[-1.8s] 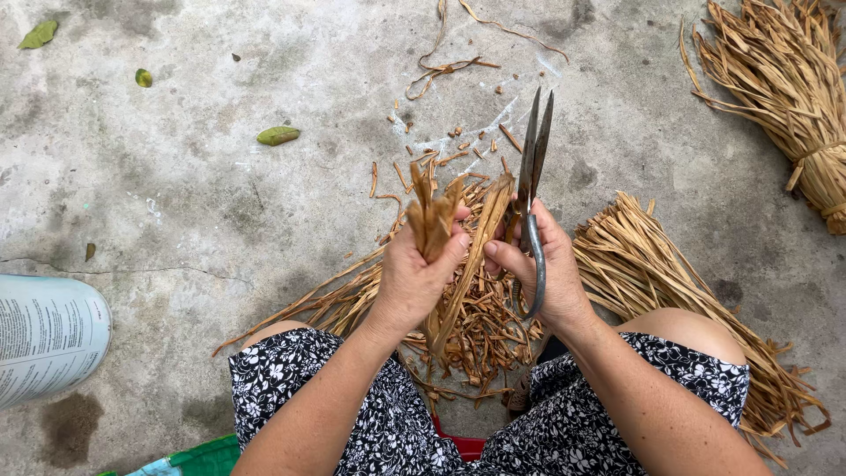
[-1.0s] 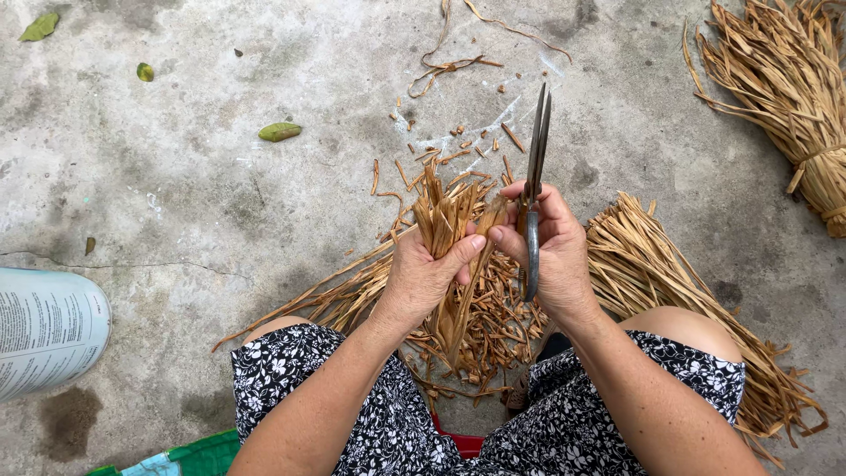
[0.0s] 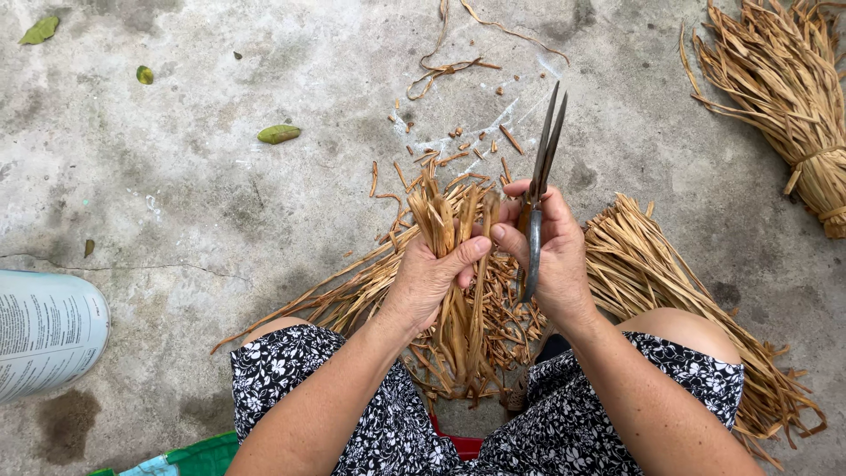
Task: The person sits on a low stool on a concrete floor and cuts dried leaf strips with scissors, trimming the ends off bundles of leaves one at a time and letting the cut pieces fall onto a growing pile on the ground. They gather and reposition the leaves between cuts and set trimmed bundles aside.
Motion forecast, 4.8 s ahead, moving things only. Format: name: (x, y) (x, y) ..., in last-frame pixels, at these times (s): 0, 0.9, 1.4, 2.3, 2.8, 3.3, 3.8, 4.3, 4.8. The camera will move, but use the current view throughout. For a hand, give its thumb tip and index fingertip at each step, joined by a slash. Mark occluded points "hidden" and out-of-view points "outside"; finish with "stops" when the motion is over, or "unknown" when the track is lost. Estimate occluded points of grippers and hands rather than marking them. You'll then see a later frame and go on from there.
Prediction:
large metal scissors: (534, 198) (475, 235) (516, 216) (509, 211) (526, 190) (479, 231) (477, 229) (478, 229) (511, 219)
bunch of dried leaf strips: (457, 251) (433, 246) (437, 248) (465, 245) (449, 250) (435, 243) (435, 244) (435, 245) (451, 248)
left hand: (483, 242)/(482, 232) (444, 217)/(444, 207) (450, 218)/(458, 213) (480, 256)/(457, 192) (478, 240)/(483, 231) (445, 219)/(454, 210) (443, 218)/(455, 219) (445, 222)/(455, 225) (476, 244)/(454, 215)
right hand: (494, 231)/(509, 193) (452, 269)/(472, 227) (478, 244)/(494, 207) (472, 234)/(498, 192) (490, 225)/(501, 186) (450, 272)/(470, 215) (458, 266)/(463, 227) (455, 266)/(465, 231) (462, 254)/(487, 206)

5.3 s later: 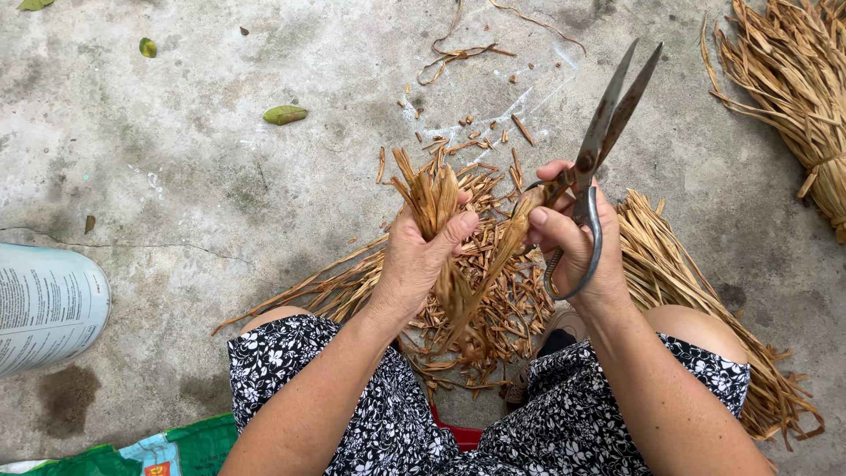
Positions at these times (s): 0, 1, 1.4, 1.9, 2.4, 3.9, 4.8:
large metal scissors: (582, 172) (492, 229) (513, 211) (511, 214) (521, 190) (538, 265) (510, 247)
bunch of dried leaf strips: (443, 231) (439, 230) (441, 232) (462, 227) (492, 179) (406, 189) (440, 207)
left hand: (470, 219)/(464, 199) (467, 216)/(466, 218) (465, 212)/(464, 202) (492, 219)/(489, 212) (462, 195)/(450, 158) (411, 177)/(441, 168) (448, 206)/(469, 203)
right hand: (532, 213)/(545, 171) (466, 270)/(479, 226) (476, 257)/(493, 218) (476, 248)/(493, 208) (480, 224)/(505, 188) (513, 303)/(514, 244) (505, 292)/(518, 237)

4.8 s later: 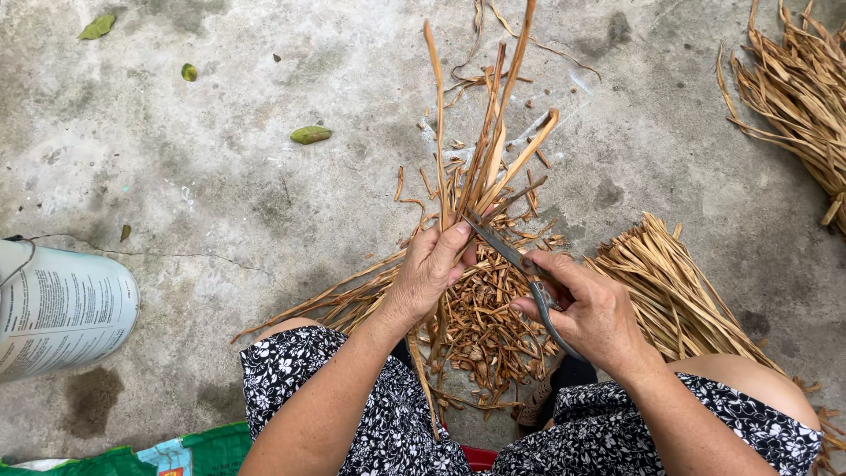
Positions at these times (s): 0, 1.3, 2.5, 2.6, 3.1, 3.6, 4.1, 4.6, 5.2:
large metal scissors: (524, 264) (599, 246) (521, 284) (520, 283) (581, 255) (530, 264) (563, 242) (557, 250) (547, 258)
bunch of dried leaf strips: (456, 225) (437, 240) (419, 248) (425, 249) (371, 234) (355, 232) (356, 243) (392, 285) (390, 289)
left hand: (463, 223)/(484, 221) (457, 244)/(475, 230) (452, 247)/(459, 240) (457, 254)/(462, 244) (396, 209)/(411, 210) (373, 215)/(395, 213) (378, 239)/(396, 236) (391, 285)/(417, 295) (391, 295)/(418, 304)
right hand: (517, 308)/(531, 255) (566, 279)/(574, 244) (503, 322)/(515, 275) (502, 323)/(514, 281) (564, 273)/(550, 264) (531, 272)/(502, 269) (551, 255)/(534, 260) (548, 267)/(534, 254) (541, 278)/(529, 269)

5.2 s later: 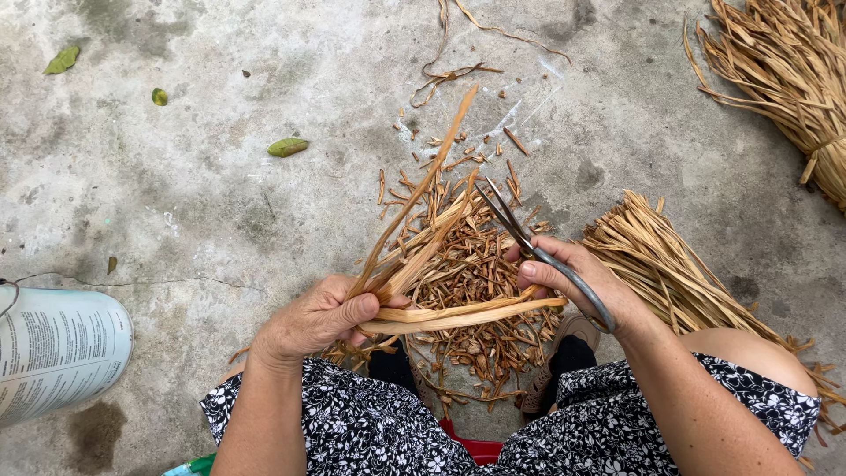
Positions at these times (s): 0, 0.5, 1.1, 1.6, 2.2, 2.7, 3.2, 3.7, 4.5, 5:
large metal scissors: (527, 246) (520, 247) (540, 231) (613, 191) (518, 195) outside (748, 348) (798, 411) (829, 373) outside
bunch of dried leaf strips: (373, 294) (381, 305) (405, 285) (371, 239) (476, 183) (784, 268) (728, 306) (695, 300) hidden hidden
bunch of dried leaf strips: hidden hidden hidden hidden hidden hidden hidden hidden (396, 278) (374, 241)
left hand: (374, 300)/(403, 305) (382, 312)/(411, 319) (409, 298)/(426, 310) (406, 226)/(400, 203) (515, 230)/(502, 173) (615, 259)/(622, 237) (651, 268)/(680, 237) (645, 298)/(668, 262) (414, 275)/(396, 251) (385, 242)/(384, 231)
right hand: (523, 267)/(512, 259) (519, 268)/(506, 266) (532, 269)/(518, 237) (564, 213)/(582, 186) (478, 238)/(501, 197) outside (765, 312)/(769, 308) (779, 378)/(786, 384) outside outside

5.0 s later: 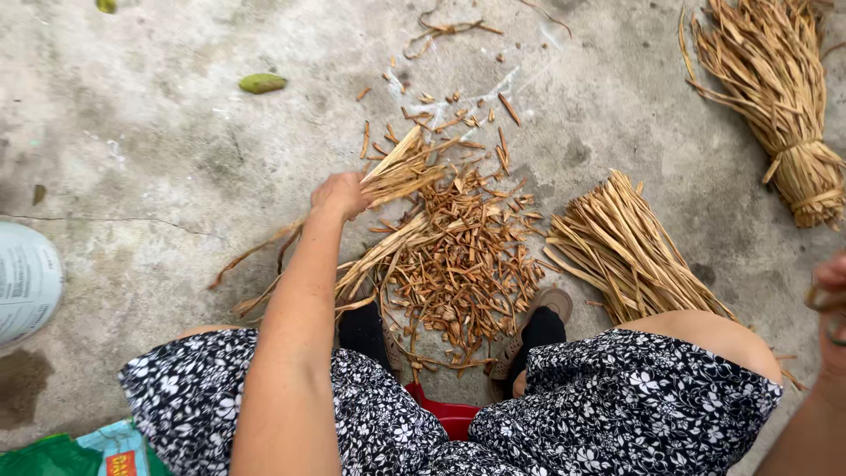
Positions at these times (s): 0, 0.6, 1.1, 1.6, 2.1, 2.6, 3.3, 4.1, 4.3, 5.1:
large metal scissors: (833, 311) (570, 153) (506, 163) (522, 203) (511, 199) (496, 230) (556, 170) (672, 125) (632, 146) (634, 159)
bunch of dried leaf strips: (357, 194) (336, 178) (462, 199) (488, 200) (480, 194) (469, 188) (455, 176) (497, 206) (484, 193) (478, 195)
left hand: (369, 196)/(367, 185) (351, 177)/(344, 179) (472, 225)/(470, 218) (414, 141)/(460, 133) (472, 164)/(477, 144) (494, 191)/(462, 162) (480, 176)/(465, 147) (514, 222)/(514, 217) (496, 205)/(506, 196) (498, 208)/(485, 174)
right hand: (829, 266)/(831, 246) (547, 164)/(546, 157) (490, 183)/(483, 167) (489, 226)/(469, 175) (476, 215)/(475, 195) (461, 233)/(473, 204) (514, 198)/(540, 167) (607, 157)/(641, 133) (584, 164)/(597, 149) (566, 178)/(593, 161)

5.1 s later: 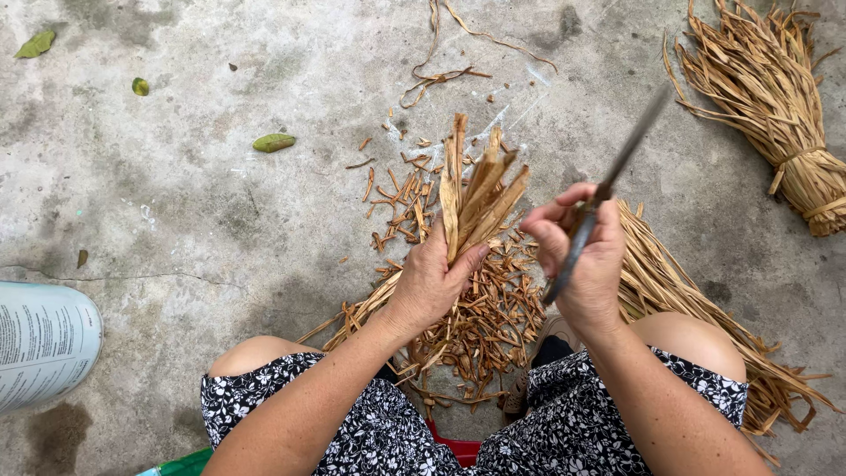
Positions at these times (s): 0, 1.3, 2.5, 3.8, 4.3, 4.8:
large metal scissors: (599, 198) (571, 190) (546, 221) (554, 188) (580, 178) (572, 179)
bunch of dried leaf strips: (463, 238) (434, 225) (407, 221) (469, 258) (460, 253) (426, 226)
left hand: (483, 248)/(469, 217) (449, 216)/(458, 221) (428, 223)/(432, 226) (482, 271)/(504, 286) (485, 270)/(492, 248) (447, 221)/(452, 214)
right hand: (538, 219)/(562, 202) (531, 224)/(541, 182) (522, 258)/(527, 220) (517, 236)/(527, 189) (523, 223)/(539, 195) (513, 224)/(535, 182)

